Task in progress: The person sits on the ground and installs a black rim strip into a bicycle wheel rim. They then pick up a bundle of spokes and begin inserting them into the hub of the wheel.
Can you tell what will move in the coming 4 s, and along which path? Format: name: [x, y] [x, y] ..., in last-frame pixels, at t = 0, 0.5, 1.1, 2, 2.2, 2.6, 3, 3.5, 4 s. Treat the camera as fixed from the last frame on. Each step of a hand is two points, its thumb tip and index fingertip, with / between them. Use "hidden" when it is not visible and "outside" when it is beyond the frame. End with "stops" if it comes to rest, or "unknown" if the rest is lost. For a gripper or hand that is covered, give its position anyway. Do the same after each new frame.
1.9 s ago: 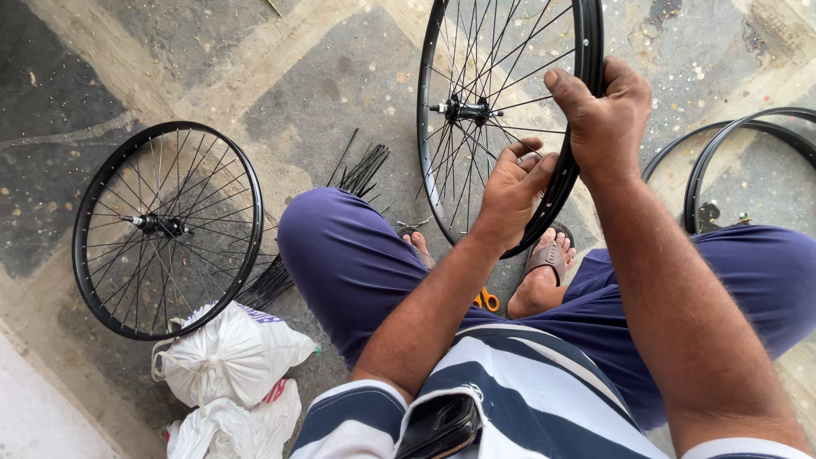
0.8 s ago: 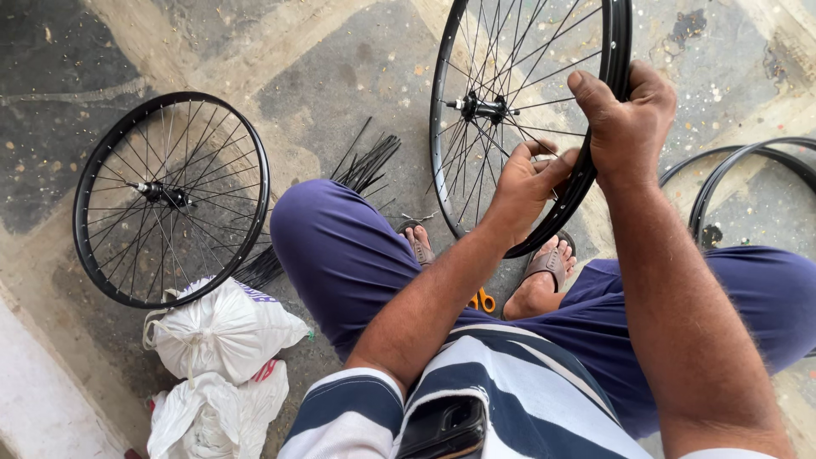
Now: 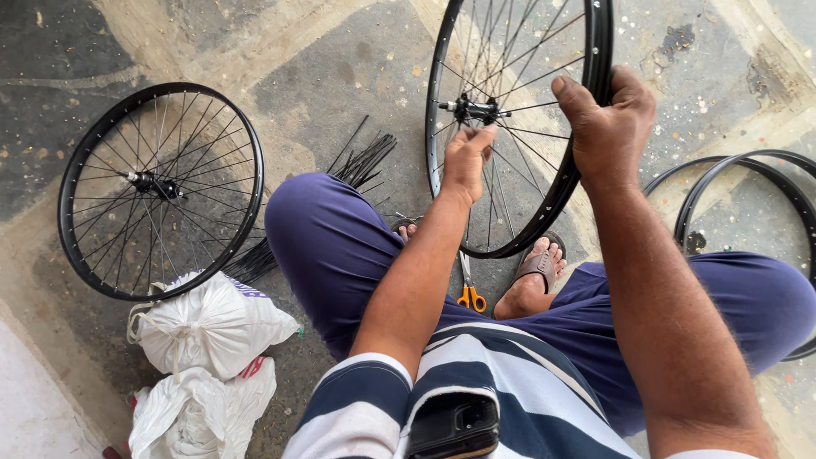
left hand: [494, 130]/[484, 134] [473, 158]/[460, 146] [457, 165]/[452, 157] [525, 191]/[524, 182] [526, 175]/[526, 165] [526, 160]/[527, 153] stops
right hand: [560, 82]/[580, 103] [560, 78]/[579, 97] [557, 76]/[577, 93] [573, 35]/[583, 72] [603, 97]/[608, 109] [580, 222]/[575, 217] [571, 233]/[564, 222] [581, 223]/[581, 212] [553, 184]/[555, 173]

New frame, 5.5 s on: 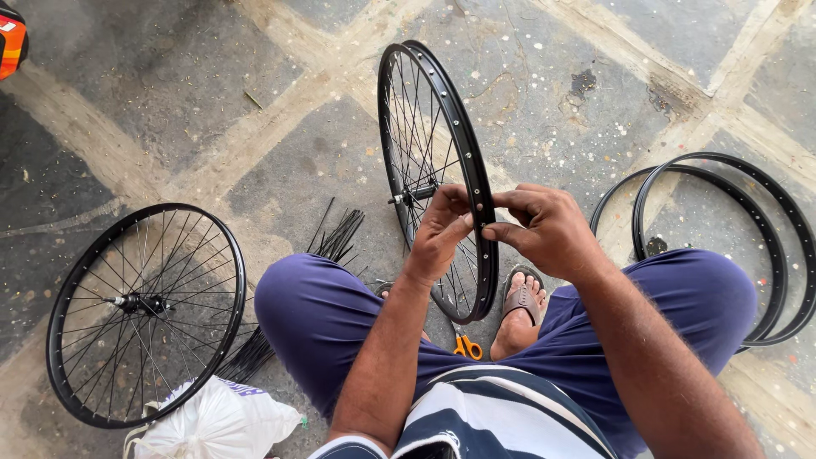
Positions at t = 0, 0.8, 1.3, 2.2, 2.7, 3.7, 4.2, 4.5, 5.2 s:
black spoked bicycle wheel: [425, 193] [421, 194] [420, 193] [414, 192] [410, 189] [422, 174] [427, 173] [424, 174] [421, 175]
left hand: [473, 219]/[468, 200] [470, 223]/[465, 205] [469, 222]/[464, 208] [467, 219]/[466, 201] [439, 215]/[438, 215] [483, 199]/[479, 195] [489, 206]/[486, 200] stops
right hand: [486, 234]/[485, 200] [483, 236]/[482, 203] [483, 236]/[480, 204] [481, 230]/[479, 195] [477, 207]/[478, 177] [540, 250]/[526, 243] [545, 257]/[536, 252] [539, 252]/[536, 248] [503, 224]/[505, 217]

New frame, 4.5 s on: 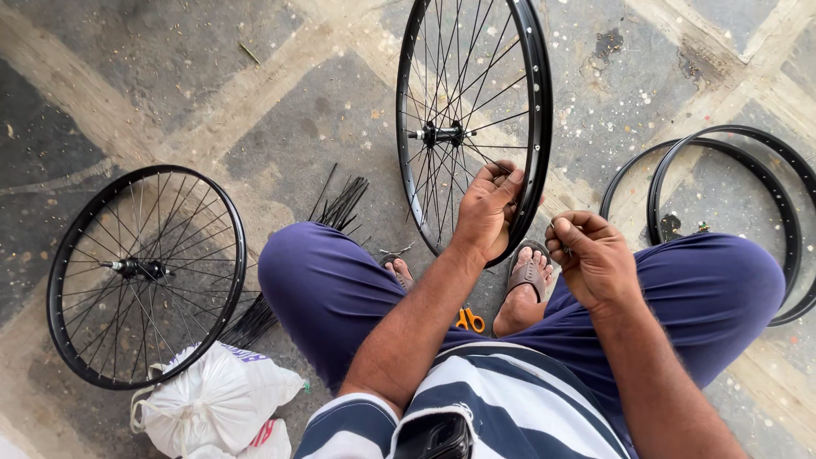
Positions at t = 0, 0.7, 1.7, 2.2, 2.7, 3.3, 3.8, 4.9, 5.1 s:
black spoked bicycle wheel: [447, 135] [445, 136] [454, 131] [446, 132] [439, 135] [433, 138] [437, 141] [433, 138] [430, 137]
left hand: [515, 172]/[513, 167] [513, 173]/[511, 166] [515, 178]/[513, 162] [513, 176]/[510, 163] [513, 170]/[508, 158] [500, 161]/[501, 170] [432, 174]/[420, 170] [475, 204]/[451, 225] [485, 201]/[477, 194]
right hand: [563, 223]/[561, 219] [531, 192]/[533, 185] [520, 107]/[534, 122] [514, 112]/[530, 124] [504, 115]/[525, 126] [498, 117]/[520, 130] [493, 128]/[517, 137] [494, 118]/[518, 128] [495, 113]/[520, 126]

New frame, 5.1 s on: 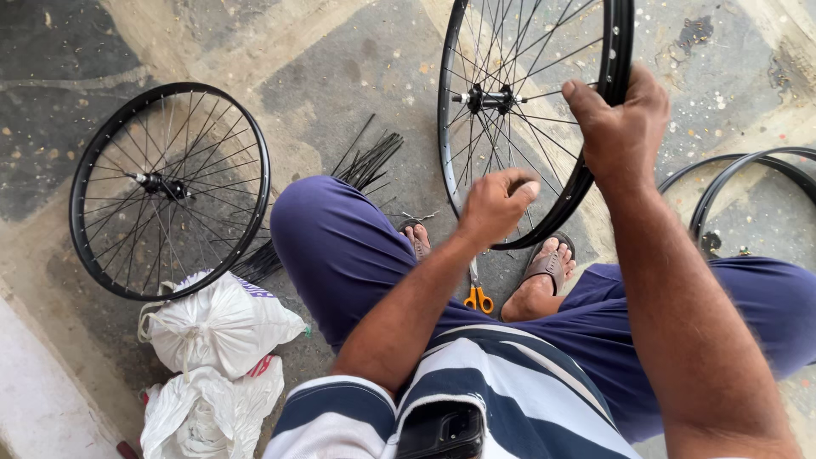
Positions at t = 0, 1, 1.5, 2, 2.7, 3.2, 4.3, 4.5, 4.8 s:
black spoked bicycle wheel: [495, 99] [498, 108] [499, 109] [498, 110] [494, 110] [498, 111] [497, 106] [499, 106] [507, 121]
left hand: [537, 180]/[528, 172] [558, 167]/[551, 156] [556, 167]/[551, 155] [552, 168]/[550, 155] [553, 167]/[549, 153] [558, 167]/[549, 152] [580, 177]/[588, 161] [579, 175]/[581, 161] [574, 181]/[585, 168]
right hand: [575, 84]/[599, 103] [617, 219]/[613, 212] [608, 211]/[606, 208] [581, 191]/[585, 180] [584, 160]/[598, 143] [565, 92]/[581, 109] [567, 99]/[582, 107] [568, 100]/[583, 107] [574, 93]/[592, 94]

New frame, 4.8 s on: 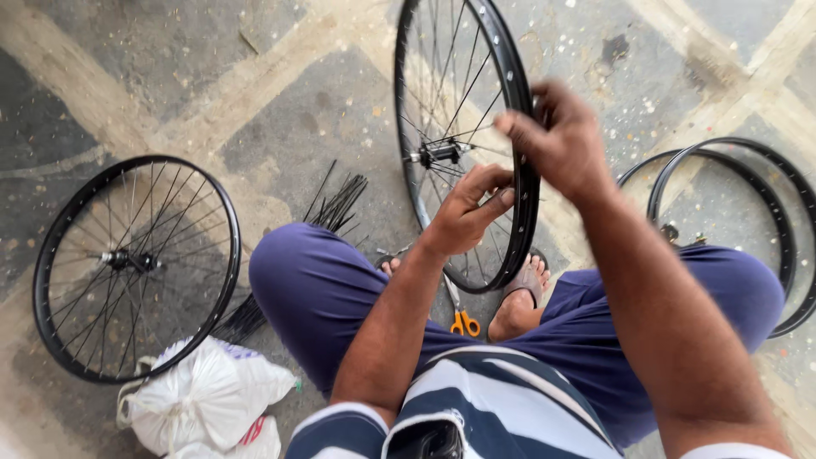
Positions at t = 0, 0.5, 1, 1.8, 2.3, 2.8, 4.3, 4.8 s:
black spoked bicycle wheel: [444, 152] [452, 172] [451, 173] [453, 168] [458, 160] stops
left hand: [517, 197]/[524, 183] [508, 193]/[522, 184] [513, 192]/[529, 184] [470, 172]/[453, 168] [518, 202]/[519, 198] [523, 196]/[521, 186] stops
right hand: [496, 120]/[515, 117] [503, 99]/[492, 117] [495, 109]/[488, 124] [512, 86]/[505, 102] [563, 40]/[559, 64] [601, 238]/[595, 229] [549, 223]/[553, 211] [541, 216]/[544, 203]

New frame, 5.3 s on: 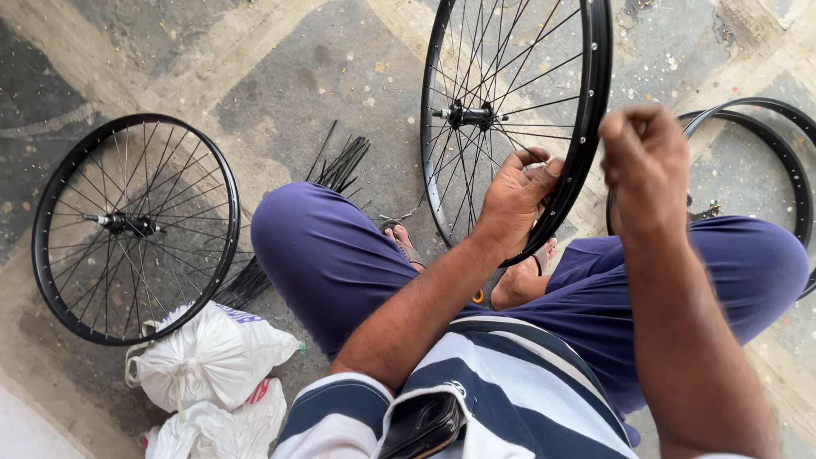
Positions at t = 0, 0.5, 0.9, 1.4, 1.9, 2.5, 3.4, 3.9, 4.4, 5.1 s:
left hand: [553, 164]/[548, 153] [544, 161]/[538, 146] [551, 157]/[544, 145] [552, 156]/[547, 149] [493, 133]/[490, 121] [483, 148]/[485, 142] [480, 135]/[460, 132] [469, 162]/[456, 153] [465, 155]/[455, 153] [490, 173]/[480, 151]
right hand: [605, 122]/[616, 122] [570, 69]/[581, 100] [579, 70]/[581, 97] [580, 72]/[571, 91] [576, 79]/[572, 101] [584, 64]/[583, 93] [569, 62]/[579, 93] [586, 54]/[590, 84] [577, 56]/[591, 95] [583, 63]/[606, 87]

